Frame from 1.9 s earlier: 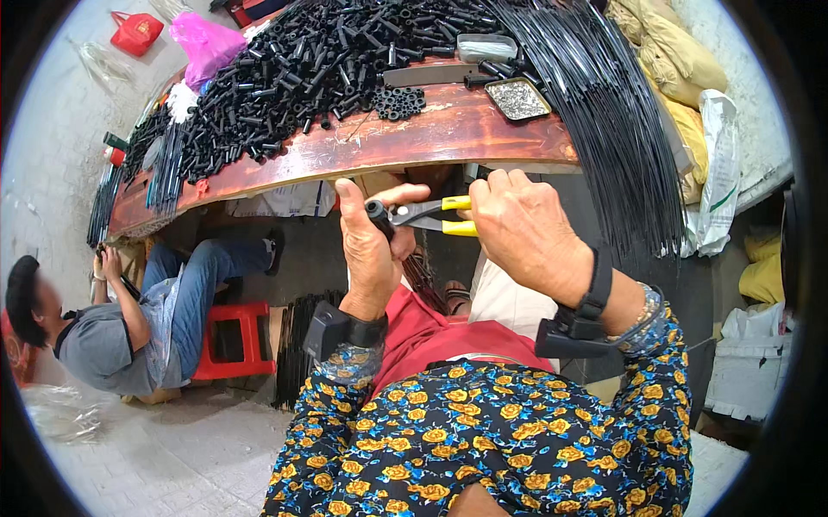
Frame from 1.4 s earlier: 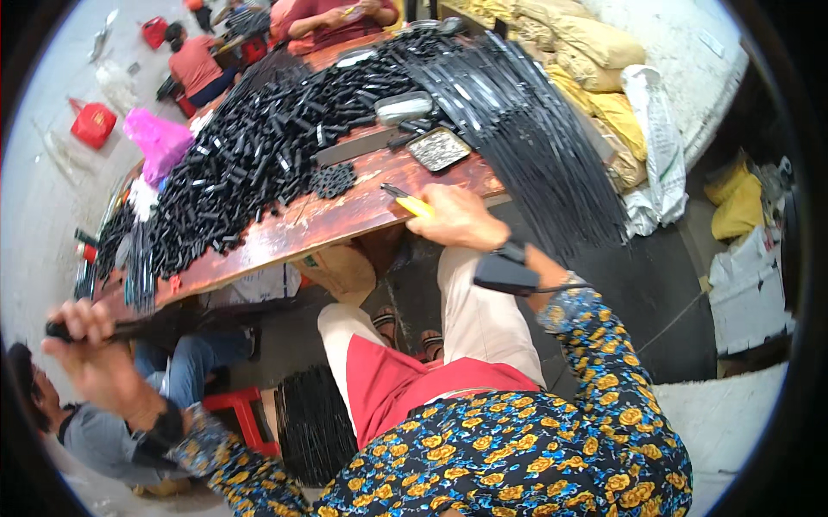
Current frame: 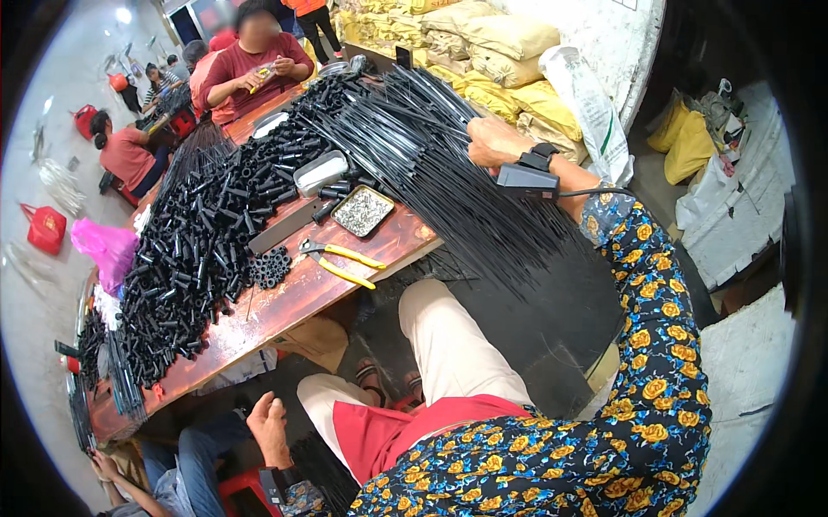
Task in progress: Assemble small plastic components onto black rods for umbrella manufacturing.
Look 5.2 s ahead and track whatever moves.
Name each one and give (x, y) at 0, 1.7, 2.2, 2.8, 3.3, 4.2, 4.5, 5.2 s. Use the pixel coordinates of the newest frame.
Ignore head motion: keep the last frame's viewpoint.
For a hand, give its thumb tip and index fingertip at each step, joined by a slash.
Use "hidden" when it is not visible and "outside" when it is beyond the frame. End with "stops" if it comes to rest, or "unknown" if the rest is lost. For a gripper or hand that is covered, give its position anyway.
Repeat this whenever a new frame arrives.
bundle of black umbrella ribs: hidden (444, 59) (435, 55) (469, 23) outside (253, 261) (247, 301) (246, 315)
left hand: (274, 406)/(270, 398) (464, 205)/(454, 175) (455, 183)/(446, 168) (448, 98)/(455, 99) (258, 122)/(271, 105) (211, 238)/(226, 212) (191, 266)/(210, 244) (221, 308)/(236, 282)
right hand: (481, 152)/(480, 153) (465, 87)/(473, 90) (446, 79)/(453, 86) (466, 33)/(461, 46) outside (271, 292)/(290, 309) (269, 262)/(281, 277) (280, 321)/(297, 318)

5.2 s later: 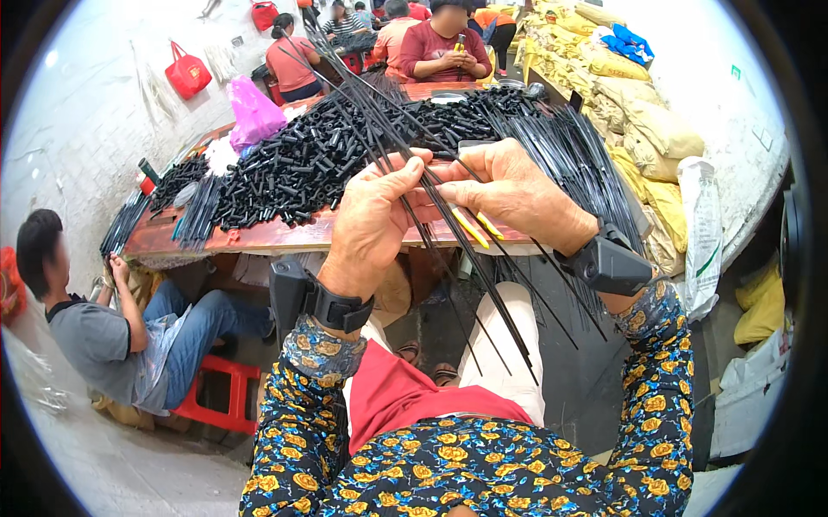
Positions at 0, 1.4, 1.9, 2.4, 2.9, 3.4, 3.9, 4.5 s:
bundle of black umbrella ribs: (420, 181) (408, 201) (403, 206) (416, 200) (394, 243) (393, 224) (402, 217) (394, 200)
small bunch of black ribs: hidden hidden hidden hidden hidden hidden (576, 187) (515, 110)
left hand: (410, 164)/(425, 159) (396, 184)/(408, 161) (389, 187)/(402, 169) (416, 182)/(429, 167) (374, 196)/(400, 182) (377, 183)/(403, 169) (393, 191)/(419, 180) (397, 193)/(420, 186)
right hand: (444, 196)/(451, 204) (416, 204)/(414, 215) (443, 179)/(453, 196) (433, 222)/(439, 220) (482, 246)/(492, 254) (552, 215)/(557, 212) (573, 185)/(574, 193) (517, 122)/(504, 126)

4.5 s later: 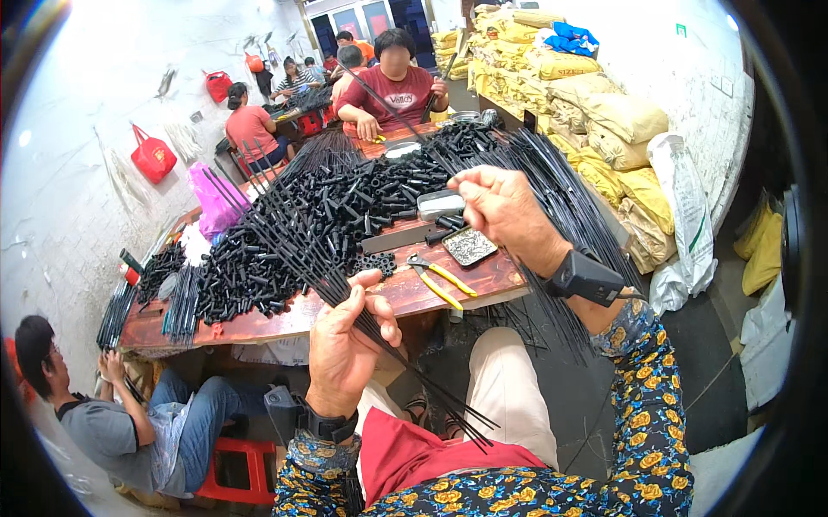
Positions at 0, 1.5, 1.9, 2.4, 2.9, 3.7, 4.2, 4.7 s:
yellow-handled pliers: (437, 278) (437, 278) (437, 278) (439, 260) (457, 260) stops
bundle of black umbrella ribs: (347, 300) (367, 287) (368, 286) (331, 286) (328, 272) (363, 235) (390, 209) (400, 283)
left hand: (348, 293)/(370, 279) (355, 259)/(370, 234) (341, 244)/(373, 228) (347, 288)/(361, 256) (342, 277)/(355, 246) (369, 212)/(382, 195) (394, 194)/(409, 184) (417, 306)/(421, 292)
right hand: (458, 188)/(445, 194) (399, 312)/(407, 294) (399, 340)/(391, 351) (431, 296)/(435, 286) (458, 275)/(477, 280) (395, 309)/(396, 312) (408, 268)/(404, 267) (424, 353)/(420, 349)

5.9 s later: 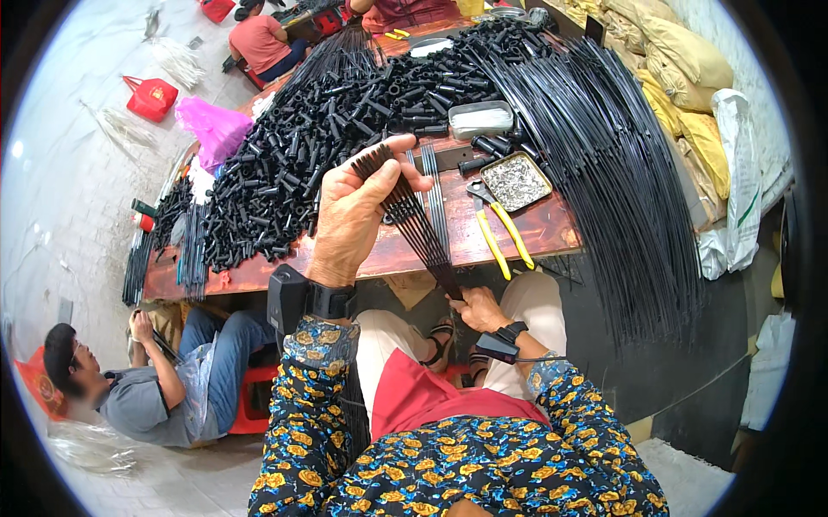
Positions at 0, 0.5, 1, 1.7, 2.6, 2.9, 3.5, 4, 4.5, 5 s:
bundle of black umbrella ribs: (417, 226) (414, 227) (409, 222) (400, 207) (403, 223) (402, 226) (417, 230) (423, 231) stops
left hand: (387, 166)/(404, 147) (395, 164)/(414, 153) (398, 185)/(416, 171) (388, 178)/(405, 166) (394, 172)/(412, 161) (401, 175)/(418, 165) (421, 184)/(442, 167) (431, 189)/(448, 171) (426, 191)/(447, 173) (433, 194)/(453, 181)
right hand: (451, 307)/(450, 301) (470, 236)/(477, 232) (491, 116)/(490, 112) (487, 114)/(485, 115) (448, 167)/(406, 154) (453, 166)/(412, 152) (457, 151)/(435, 148) (465, 158)/(437, 156) (460, 156)/(434, 156) (448, 159)/(429, 149)

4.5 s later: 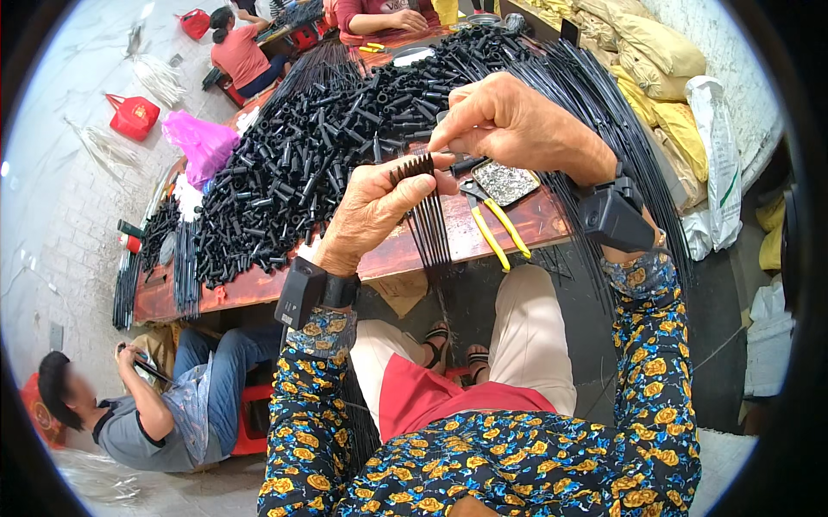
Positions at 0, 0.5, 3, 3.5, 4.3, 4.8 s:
bundle of black umbrella ribs: (426, 224) (429, 224) (407, 218) (413, 219) (417, 216) (423, 219)
thin silver wire: (428, 154) (435, 152) (410, 143) (420, 145) (417, 144) (412, 151)
left hand: (430, 183)/(446, 167) (436, 187)/(453, 175) (397, 159)/(418, 157) (408, 159)/(427, 162) (416, 166)/(428, 166) (422, 182)/(440, 167)
right hand: (459, 150)/(436, 151) (450, 152)/(431, 144) (468, 107)/(464, 105) (446, 111)/(446, 118) (458, 198)/(473, 189) (404, 242)/(411, 228)

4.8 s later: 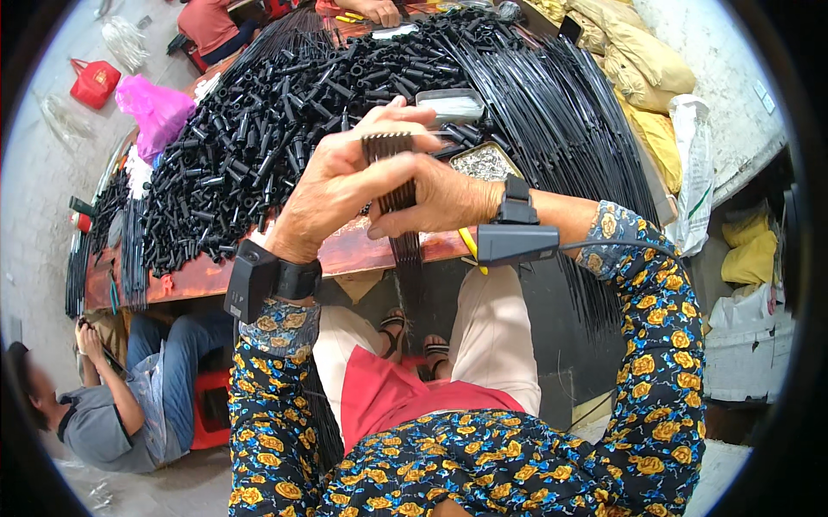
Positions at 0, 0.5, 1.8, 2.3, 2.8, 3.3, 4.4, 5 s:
bundle of black umbrella ribs: (401, 213) (388, 229) (397, 248) (380, 261) (403, 318) (387, 314) (400, 319) (383, 311)
thin silver wire: (395, 133) (371, 193) (394, 205) (288, 255) (383, 445) (355, 368) (370, 417) (343, 356)
left hand: (408, 172)/(430, 156) (401, 252)/(397, 213) (428, 224)/(413, 181) stops
right hand: (374, 237)/(382, 221) (380, 259)/(384, 227) (448, 143)/(446, 138) (431, 145)/(429, 144) (431, 151)/(421, 143) (442, 139)/(424, 138) (458, 100)/(450, 94) (461, 98)/(458, 95)

